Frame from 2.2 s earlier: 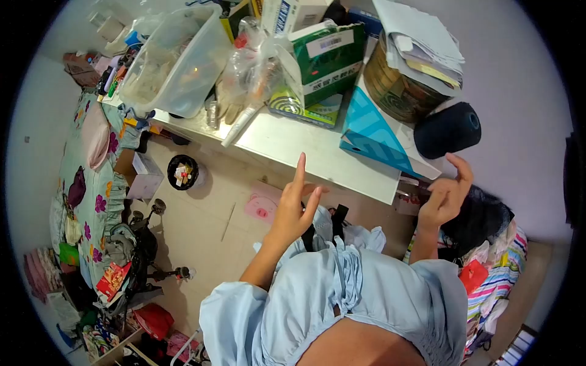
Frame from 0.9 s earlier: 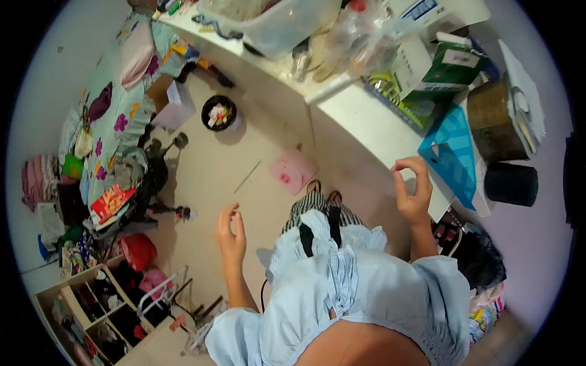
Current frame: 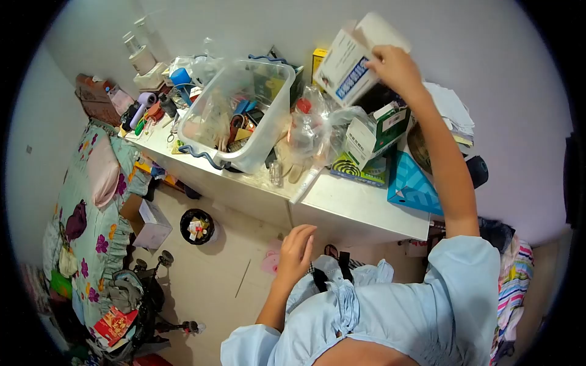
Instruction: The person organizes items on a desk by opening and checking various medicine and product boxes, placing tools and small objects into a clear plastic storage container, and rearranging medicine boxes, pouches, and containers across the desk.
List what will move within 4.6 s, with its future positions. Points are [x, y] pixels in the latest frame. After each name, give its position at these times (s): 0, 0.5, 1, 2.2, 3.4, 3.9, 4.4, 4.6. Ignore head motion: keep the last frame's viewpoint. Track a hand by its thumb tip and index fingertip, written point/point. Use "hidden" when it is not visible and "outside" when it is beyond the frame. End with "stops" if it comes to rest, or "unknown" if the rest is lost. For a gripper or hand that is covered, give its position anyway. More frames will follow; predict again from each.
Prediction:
white medicine box with blue label: [353, 64] [359, 167] [333, 173] [473, 118] [464, 119] stops
green and white medicine box of sachets: [375, 135] [375, 135] [375, 135] hidden [376, 132] [379, 140] [363, 180] [359, 185]
left hand: [312, 237]/[313, 226] [333, 195]/[283, 156] [324, 191]/[312, 168] [435, 137]/[426, 102] [381, 151]/[348, 109] [381, 158]/[348, 115] [371, 205]/[330, 177] [376, 210]/[334, 183]
right hand: [368, 62]/[373, 57] [413, 179]/[402, 165] [396, 187]/[398, 173] [516, 124]/[504, 102] [499, 193]/[502, 184] [458, 206]/[458, 200] [397, 200]/[406, 160] [379, 214]/[394, 166]

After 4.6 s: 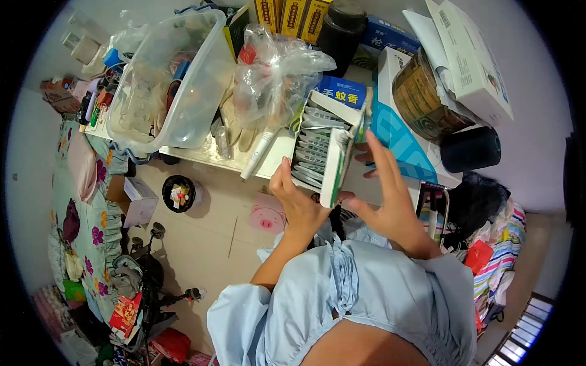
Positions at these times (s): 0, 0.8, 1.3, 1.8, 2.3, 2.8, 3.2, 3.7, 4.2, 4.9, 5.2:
green and white medicine box of sachets: [328, 148] [335, 154] [338, 154] [340, 151] [332, 146] [331, 148] [325, 143] [352, 170] [376, 203] [386, 205] [393, 208]
blue and green mosquito coil box: [339, 101] [339, 101] [339, 101] [339, 101] [339, 101] [339, 101] [339, 101] [339, 101] [334, 107] [337, 129] [331, 142]
left hand: [348, 186]/[285, 157] [322, 159]/[314, 130] [304, 176]/[297, 125] [310, 158]/[296, 125] [286, 169]/[291, 129] [279, 165]/[289, 125] [297, 151]/[290, 129] [294, 163]/[290, 142] [368, 144]/[337, 101] [325, 192]/[329, 151] [316, 192]/[326, 144]
right hand: [344, 203]/[370, 133] [333, 210]/[346, 164] [328, 191]/[336, 159] [323, 226]/[350, 177] [312, 209]/[323, 182] [328, 191]/[325, 156] [313, 196]/[314, 155] [354, 203]/[352, 183] [373, 233]/[376, 222] [385, 237]/[392, 218] [393, 239]/[405, 220]

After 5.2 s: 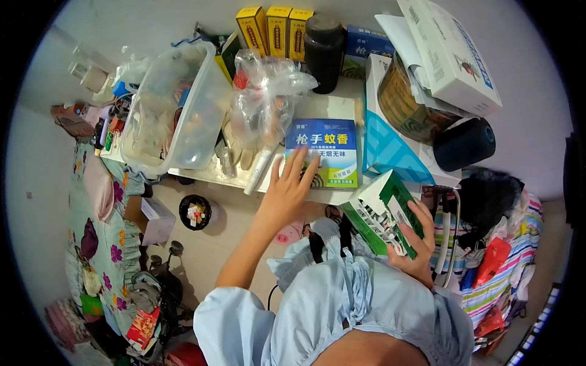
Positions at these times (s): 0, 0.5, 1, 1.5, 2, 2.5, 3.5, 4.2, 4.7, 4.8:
green and white medicine box of sachets: [385, 212] [397, 219] [342, 200] [332, 179] [320, 152] [304, 121] hidden hidden [383, 222] [407, 228]
blue and green mosquito coil box: [321, 154] [316, 175] [242, 196] [275, 187] [295, 171] [257, 192] [230, 191] [218, 192] [257, 169] [328, 145]
left hand: [314, 202]/[318, 156] [305, 200]/[315, 179] [243, 231]/[224, 215] [279, 214]/[280, 207] [226, 205]/[178, 190] [227, 221]/[217, 193] [206, 229]/[207, 204] [200, 238]/[202, 212] [259, 212]/[232, 200] [314, 178]/[298, 160]
right hand: [391, 244]/[399, 223] [408, 248]/[425, 226] [349, 230]/[343, 216] [333, 193]/[345, 147] [336, 207]/[365, 137] [312, 229]/[325, 145] [318, 188]/[332, 134] [311, 185]/[361, 142] [389, 260]/[421, 205] [409, 279]/[454, 225]

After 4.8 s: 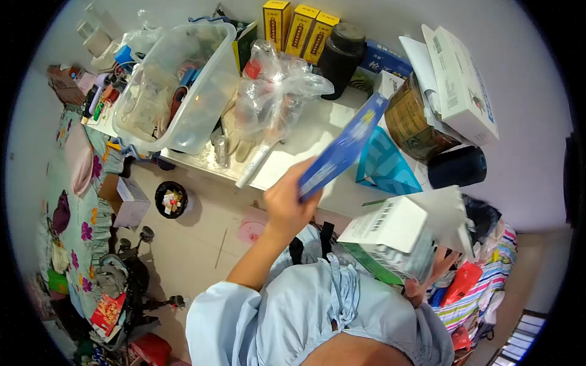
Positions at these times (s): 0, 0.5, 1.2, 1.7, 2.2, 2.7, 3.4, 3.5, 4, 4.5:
green and white medicine box of sachets: [398, 238] [409, 237] [394, 232] [380, 229] [346, 197] [339, 158] [349, 155] stops
blue and green mosquito coil box: [343, 148] [371, 110] [374, 95] stops
left hand: [319, 179]/[308, 159] [361, 149]/[355, 117] [361, 126]/[357, 91] [364, 126]/[360, 92] [273, 154]/[280, 136] [327, 172]/[320, 139] [171, 253]/[175, 245] [182, 267]/[183, 263] [232, 287]/[230, 283] [264, 329]/[261, 328]
right hand: [394, 288]/[441, 240] [396, 296]/[449, 251] [410, 274]/[456, 225] [393, 268]/[444, 219] [340, 237]/[391, 197] [338, 201]/[360, 178] [496, 352]/outside [436, 357]/outside [300, 249]/[314, 268] [254, 294]/[273, 304]

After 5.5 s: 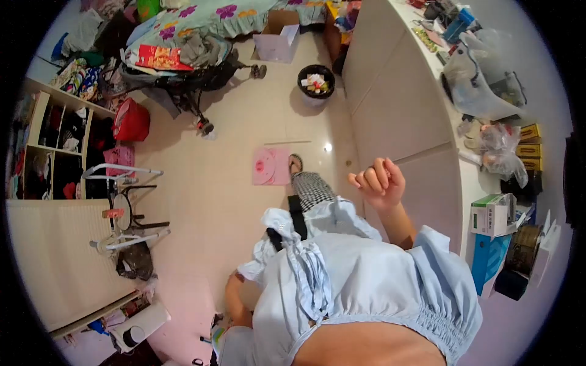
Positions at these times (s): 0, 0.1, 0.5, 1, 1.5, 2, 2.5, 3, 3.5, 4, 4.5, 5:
clear plastic storage container with blue handles: [481, 82] [481, 82] [481, 82] [481, 82] [496, 72] [488, 59] [478, 55] [455, 20] [458, 34] [418, 16] [399, 11] [413, 19]
left hand: [243, 267]/[242, 266] [231, 255]/[229, 254] [261, 176]/[260, 168] [443, 46]/[444, 39] [466, 46]/[470, 42] [464, 29]/[464, 28] [440, 17]/[453, 38] outside/[423, 6] [406, 4]/[410, 19] outside/[376, 5] outside [386, 5]/[389, 4]
right hand: [387, 155]/[388, 183] [399, 156]/[398, 184] [432, 168]/[428, 190] [483, 148]/[474, 165] [488, 95]/[506, 112] [474, 77]/[497, 112] [494, 89]/[502, 117] [480, 56]/[491, 71] [481, 61]/[487, 71] [430, 34]/[446, 30] [448, 98]/[459, 95] [477, 98]/[483, 96]

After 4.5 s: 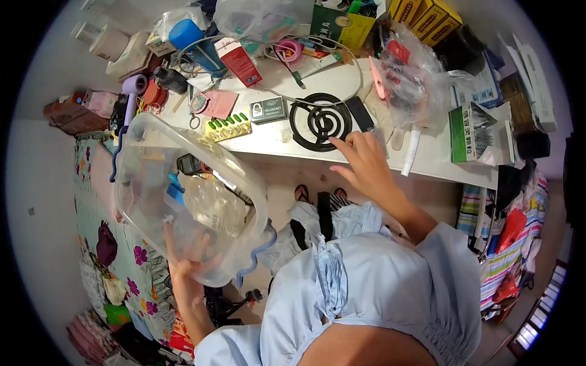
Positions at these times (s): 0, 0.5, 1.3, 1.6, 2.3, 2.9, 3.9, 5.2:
clear plastic storage container with blue handles: [192, 199] [205, 176] [208, 172] [209, 170] [210, 168] [208, 171] [185, 234] [217, 321]
black spiral mosquito coil: [320, 122] [323, 133] [319, 133] [324, 133] [316, 130] [334, 138] [325, 142] hidden
left hand: [194, 265]/[169, 224] [197, 242]/[177, 200] unknown
right hand: [338, 165]/[339, 144] [363, 134]/[367, 126] [325, 166]/[313, 137] [338, 163]/[326, 145] [321, 166]/[302, 137] [346, 153]/[336, 143] [328, 158]/[320, 148] [225, 198]/[236, 193]

